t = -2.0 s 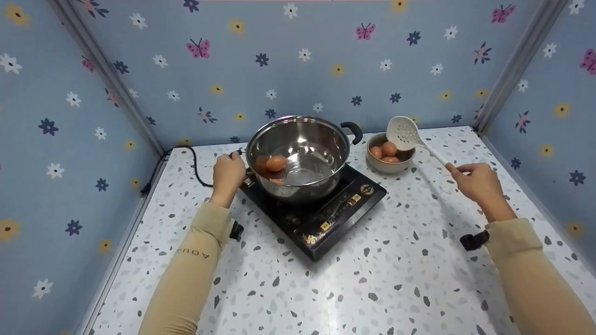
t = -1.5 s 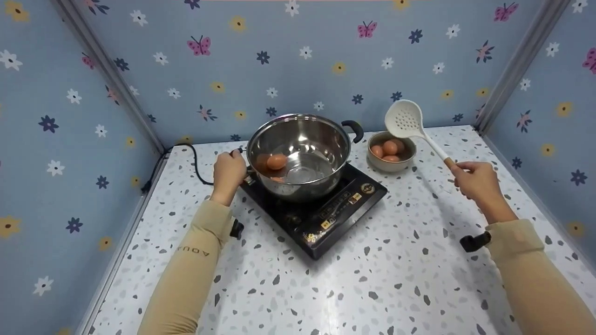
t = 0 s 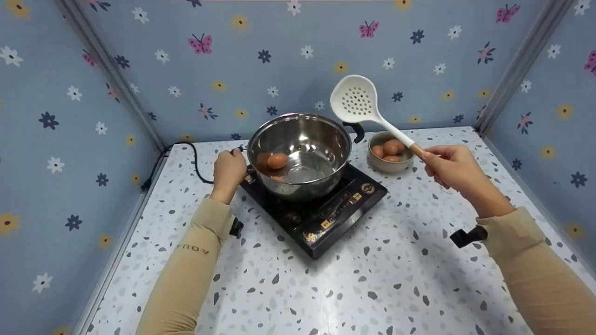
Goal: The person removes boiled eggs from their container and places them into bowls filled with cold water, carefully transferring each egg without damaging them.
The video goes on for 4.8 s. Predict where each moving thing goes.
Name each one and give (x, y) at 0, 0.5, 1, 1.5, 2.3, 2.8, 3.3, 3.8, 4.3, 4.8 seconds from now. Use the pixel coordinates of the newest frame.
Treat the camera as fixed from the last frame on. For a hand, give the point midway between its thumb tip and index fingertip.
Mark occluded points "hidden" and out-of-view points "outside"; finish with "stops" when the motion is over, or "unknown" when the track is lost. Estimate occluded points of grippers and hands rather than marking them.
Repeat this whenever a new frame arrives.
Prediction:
white slotted spoon with wooden handle: (382, 121) (364, 124) (348, 134) (338, 138) (331, 148) (326, 152) (315, 159) (309, 164) stops
brown egg: (277, 161) (277, 161) (277, 161) (277, 161) (277, 161) (277, 161) (274, 169) (272, 175) (278, 171) (278, 163)
right hand: (412, 150) (398, 147) (377, 151) (371, 150) (359, 151) (351, 150) (340, 153) (336, 155) (335, 156) (347, 156)

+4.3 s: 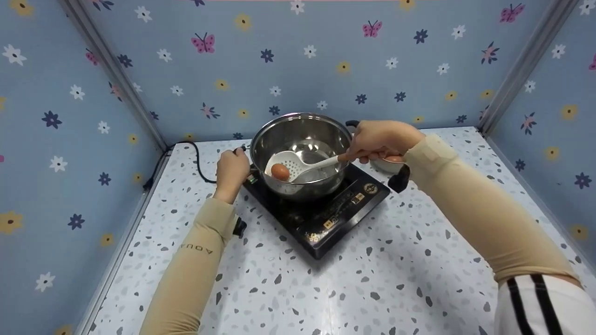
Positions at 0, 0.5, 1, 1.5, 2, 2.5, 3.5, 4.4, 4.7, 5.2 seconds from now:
white slotted spoon with wooden handle: (309, 167) (311, 163) (324, 148) (340, 140) (352, 135) (370, 129) (401, 126) (413, 138) (420, 143) (428, 148)
brown egg: (280, 171) (281, 163) (293, 142) (313, 131) (318, 126) (337, 117) (372, 111) (389, 120) (397, 126) (402, 132)
right hand: (338, 157) (350, 156) (363, 149) (375, 145) (387, 142) (407, 137) (430, 137) (437, 154) (441, 159) (445, 165)

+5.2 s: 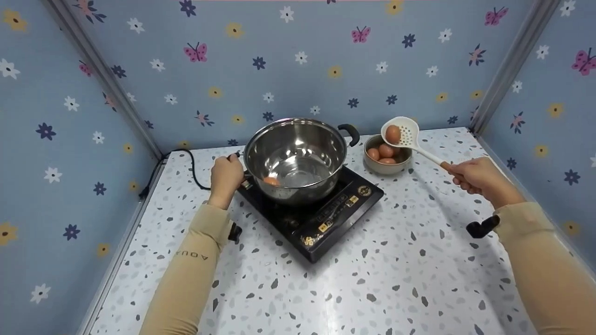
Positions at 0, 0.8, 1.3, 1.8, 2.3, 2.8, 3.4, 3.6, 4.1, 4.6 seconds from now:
white slotted spoon with wooden handle: (419, 150) (434, 153) (436, 147) (434, 144) (427, 137) (415, 129) (392, 121) (383, 124) (364, 130) (347, 137)
brown egg: (393, 134) (400, 142) (400, 147) (400, 156) stops
right hand: (437, 166) (457, 168) (459, 162) (455, 161) (446, 158) (438, 152) (421, 145) (415, 147) (399, 146) (386, 144)

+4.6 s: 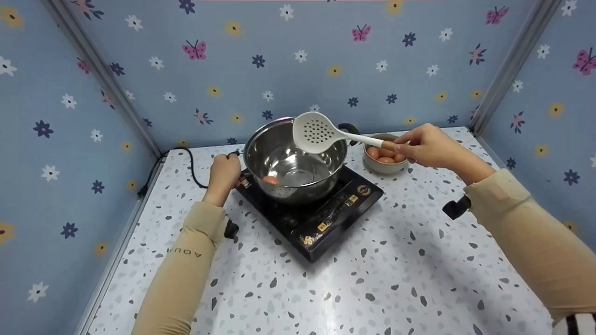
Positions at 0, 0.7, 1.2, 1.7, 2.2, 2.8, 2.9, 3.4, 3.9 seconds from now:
white slotted spoon with wooden handle: (347, 136) (327, 151) (318, 157) (312, 160) (308, 165) (308, 172) (308, 172) (305, 167) (314, 157)
brown egg: (270, 181) (270, 181) (270, 181) (272, 182) (273, 184) (269, 181) (269, 178) (270, 165) (280, 149)
right hand: (386, 144) (362, 154) (350, 158) (342, 160) (341, 161) (348, 161) (350, 161) (352, 162) (357, 162)

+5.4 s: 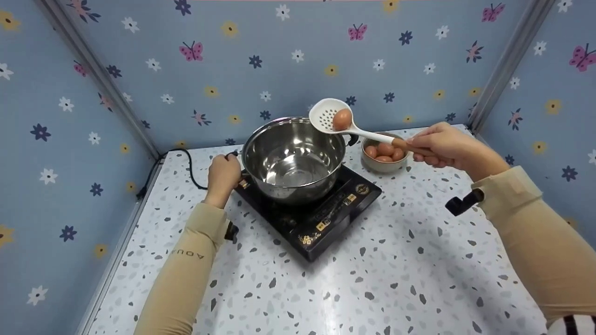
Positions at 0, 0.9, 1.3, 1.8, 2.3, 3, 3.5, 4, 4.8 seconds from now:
white slotted spoon with wooden handle: (360, 132) (389, 128) (394, 135) (402, 143) (413, 146) (426, 152) (427, 148) (423, 140) (416, 133)
brown egg: (343, 119) (372, 113) (380, 120) (388, 129) (401, 132) (396, 134) (392, 136) (390, 135) (374, 140)
right hand: (399, 141) (416, 141) (421, 148) (426, 157) (434, 161) (445, 168) (444, 164) (441, 155) (435, 152)

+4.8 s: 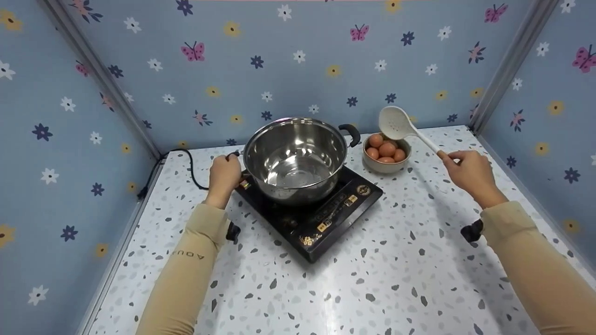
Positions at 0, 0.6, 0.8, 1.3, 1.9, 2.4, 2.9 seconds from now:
white slotted spoon with wooden handle: (418, 134) (429, 135) (434, 141) (435, 156) (434, 165) stops
left hand: (228, 157) (229, 156) (231, 155) (224, 154) (225, 164) (226, 170) (221, 176)
right hand: (437, 153) (438, 161) (438, 167) (436, 176) (434, 185) (440, 187) (439, 193)

